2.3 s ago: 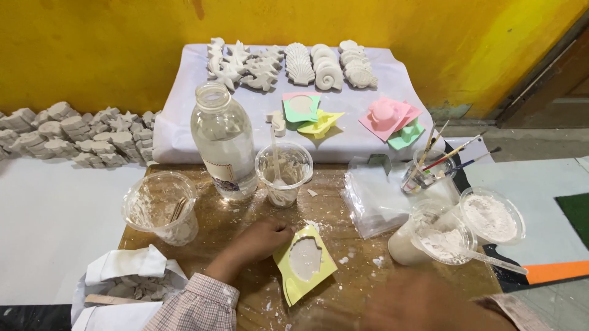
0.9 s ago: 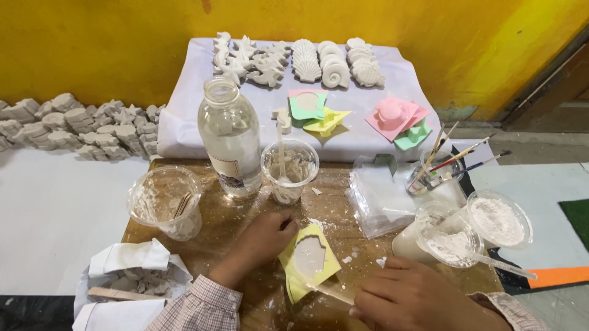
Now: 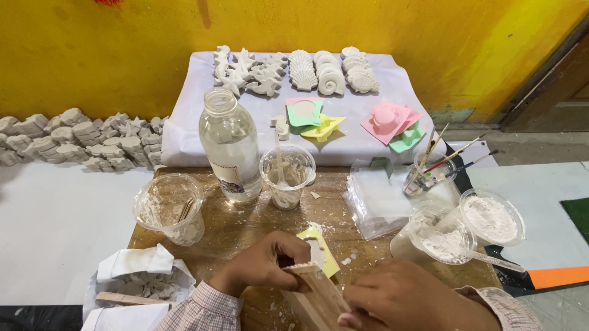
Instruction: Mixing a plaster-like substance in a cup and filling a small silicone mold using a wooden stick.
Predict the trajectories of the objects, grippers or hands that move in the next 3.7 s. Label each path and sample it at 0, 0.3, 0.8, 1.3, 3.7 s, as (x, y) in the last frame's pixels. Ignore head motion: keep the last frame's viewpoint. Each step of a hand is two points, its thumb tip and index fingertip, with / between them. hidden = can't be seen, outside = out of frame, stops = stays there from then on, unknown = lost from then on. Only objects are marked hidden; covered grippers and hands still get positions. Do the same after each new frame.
thin flat wooden board: (318, 298) (320, 298) (353, 266) (343, 266) hidden
left hand: (303, 289)/(299, 283) (302, 290)/(300, 283) (294, 215)/(295, 219) (299, 230)/(292, 249) (298, 233)/(291, 248)
right hand: (340, 316)/(362, 307) (341, 311)/(365, 310) (363, 306)/(393, 313) (360, 316)/(384, 322) unknown

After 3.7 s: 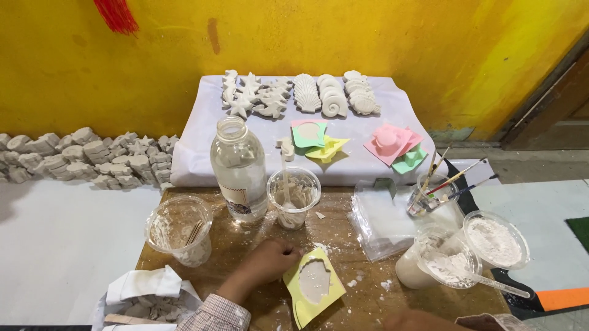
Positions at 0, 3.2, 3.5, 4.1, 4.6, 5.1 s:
thin flat wooden board: hidden (324, 309) (343, 278) (334, 303) (328, 319) (337, 291)
left hand: (300, 253)/(293, 269) (300, 246)/(302, 244) (298, 249)/(299, 261) (299, 244)/(299, 239) (299, 251)/(287, 265) (299, 251)/(285, 264)

